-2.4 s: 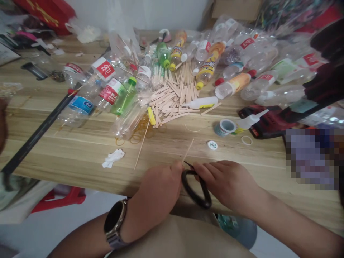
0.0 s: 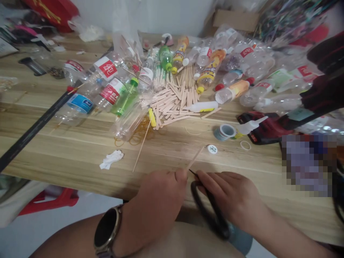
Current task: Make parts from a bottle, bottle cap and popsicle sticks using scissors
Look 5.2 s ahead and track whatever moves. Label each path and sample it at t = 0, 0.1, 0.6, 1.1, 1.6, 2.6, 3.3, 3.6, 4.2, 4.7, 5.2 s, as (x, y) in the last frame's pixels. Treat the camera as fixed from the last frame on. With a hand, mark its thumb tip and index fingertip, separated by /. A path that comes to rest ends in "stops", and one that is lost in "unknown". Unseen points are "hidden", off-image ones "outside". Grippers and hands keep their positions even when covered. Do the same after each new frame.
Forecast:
black scissors: (206, 195) (208, 191) (212, 184) (206, 196) (224, 188) (229, 190) (221, 187) stops
wooden popsicle stick: (192, 163) (191, 162) (191, 162) (191, 164) (204, 165) (198, 154) (195, 155) (195, 156) (195, 157) stops
left hand: (167, 187)/(177, 186) (165, 187)/(176, 186) (165, 186)/(176, 188) (167, 188)/(178, 188) (191, 182)/(189, 184) (188, 166)/(190, 177) (185, 166)/(186, 177) (185, 167)/(186, 178) (186, 170)/(185, 178) stops
right hand: (198, 180)/(194, 184) (198, 179)/(194, 186) (198, 178)/(198, 192) (199, 182)/(194, 187) (200, 184)/(200, 201) (206, 180)/(207, 195) (201, 176)/(206, 194) (199, 175)/(211, 198) (201, 176)/(210, 197) (202, 178)/(213, 198) (201, 179)/(208, 193)

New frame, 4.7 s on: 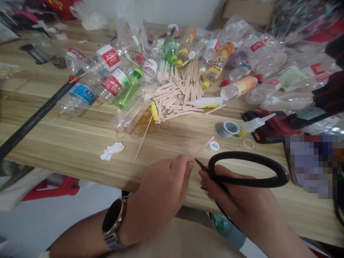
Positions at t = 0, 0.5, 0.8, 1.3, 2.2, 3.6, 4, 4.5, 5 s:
black scissors: (223, 183) (222, 182) (213, 189) (217, 184) (207, 192) (222, 180) (215, 188) (217, 175) (226, 169)
wooden popsicle stick: (198, 153) (198, 153) (196, 156) (195, 155) hidden (198, 157) (208, 151) (212, 145) (208, 143)
left hand: (189, 164)/(188, 170) (188, 165)/(186, 170) (184, 170)/(185, 173) (177, 173)/(185, 175) unknown
right hand: (204, 172)/(215, 192) (204, 172)/(210, 187) (216, 178)/(203, 175) (208, 174)/(201, 181) (204, 174)/(200, 179) (203, 174)/(203, 190) (216, 173)/(204, 166) (221, 164)/(211, 168) (207, 158)/(205, 176)

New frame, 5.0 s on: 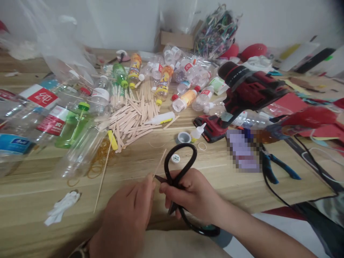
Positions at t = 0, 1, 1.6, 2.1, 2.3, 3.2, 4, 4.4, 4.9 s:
black scissors: (177, 188) (156, 175) (156, 179) (156, 174) (162, 170) (155, 179) (154, 178) (155, 192) (159, 185)
wooden popsicle stick: (157, 168) (144, 155) (144, 160) (134, 143) (142, 152) (146, 156) (145, 157) (149, 165) (147, 160)
left hand: (150, 190)/(154, 181) (135, 168)/(140, 166) (139, 168)/(145, 167) (127, 154)/(134, 154) (135, 161)/(141, 168) (138, 166)/(142, 167) (138, 167)/(144, 169) (144, 173)/(140, 191) (140, 168)/(143, 178)
right hand: (158, 184)/(163, 201) (144, 167)/(146, 167) (140, 171)/(147, 191) (143, 160)/(148, 175) (144, 165)/(150, 180) (151, 168)/(150, 164) (154, 169)/(149, 167) (170, 180)/(157, 171) unknown

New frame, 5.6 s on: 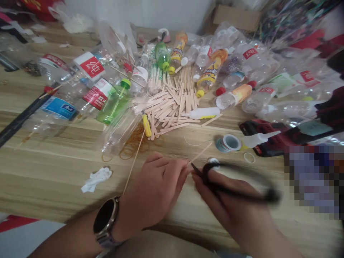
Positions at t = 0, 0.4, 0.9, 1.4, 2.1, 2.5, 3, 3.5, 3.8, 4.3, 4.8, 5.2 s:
black scissors: (219, 184) (201, 202) (251, 207) (220, 198) (218, 195) (217, 200) (205, 199) (224, 192) (217, 189) (220, 197) (203, 205) (219, 202)
wooden popsicle stick: (196, 158) (189, 171) (196, 170) (196, 162) (196, 166) (198, 168) (197, 168) (192, 157) (194, 158) (197, 163) (196, 168) (199, 171)
left hand: (184, 167)/(186, 168) (187, 172)/(180, 187) (188, 171)/(185, 184) (186, 169)/(184, 178) (186, 175)/(187, 183) (187, 180)/(191, 176) (180, 175)/(186, 184) (185, 164)/(183, 170) (188, 167)/(186, 172) (189, 177)/(191, 173) (181, 182)/(186, 193) (188, 188)/(191, 179)
right hand: (202, 173)/(192, 181) (222, 189)/(200, 173) (227, 191)/(208, 179) (196, 186)/(194, 214) (195, 180)/(196, 213) (209, 189)/(199, 187) (218, 186)/(201, 175) (201, 181)/(201, 202) (194, 177)/(197, 206) (198, 181)/(203, 213) (214, 193)/(198, 177) (197, 190)/(195, 211)

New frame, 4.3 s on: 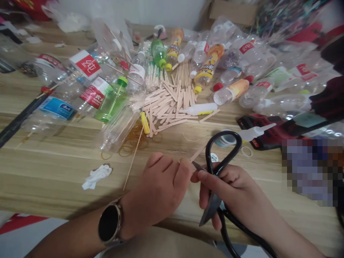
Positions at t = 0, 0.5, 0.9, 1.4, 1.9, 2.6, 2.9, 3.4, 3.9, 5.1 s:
black scissors: (217, 188) (201, 197) (216, 193) (211, 199) (220, 206) (228, 212) (220, 202) (217, 200) (215, 203) (207, 186)
wooden popsicle stick: (194, 157) (194, 163) (196, 165) (191, 163) (196, 171) (195, 165) (194, 168) (195, 171) (195, 171) (199, 171)
left hand: (186, 170)/(189, 167) (180, 176)/(185, 187) (186, 180)/(189, 172) (177, 175)/(184, 165) (181, 180)/(185, 182) (181, 170)/(180, 182) (182, 173)/(184, 183) (183, 183)/(185, 185) (179, 186)/(184, 195) (184, 177)/(179, 203)
right hand: (195, 173)/(201, 204) (212, 185)/(197, 171) (195, 182)/(194, 203) (190, 182)/(185, 201) (198, 192)/(190, 204) (199, 202)/(192, 197) (199, 191)/(193, 195) (197, 193)/(195, 199) (202, 191)/(193, 192) (219, 183)/(202, 162)

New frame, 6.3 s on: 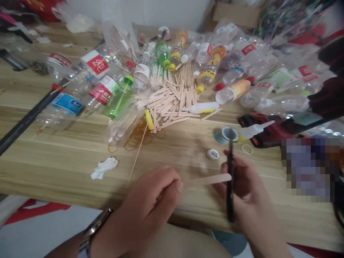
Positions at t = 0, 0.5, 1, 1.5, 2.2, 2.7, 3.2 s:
black scissors: (230, 179) (248, 214) (244, 218) (244, 225) (246, 224) (247, 228) (241, 200)
wooden popsicle stick: (200, 181) (198, 197) (197, 198) (197, 204) (199, 204) (198, 206) (202, 207)
left hand: (179, 183)/(175, 202) (176, 185)/(165, 197) (179, 189)/(167, 201) (178, 195)/(168, 208) (180, 195)/(168, 206) (179, 197)/(167, 209) (182, 193)/(165, 205)
right hand: (213, 176)/(224, 155) (254, 222)/(225, 190) (257, 233)/(225, 198) (257, 230)/(227, 200) (246, 237)/(226, 206) (248, 240)/(226, 207) (237, 206)/(226, 185)

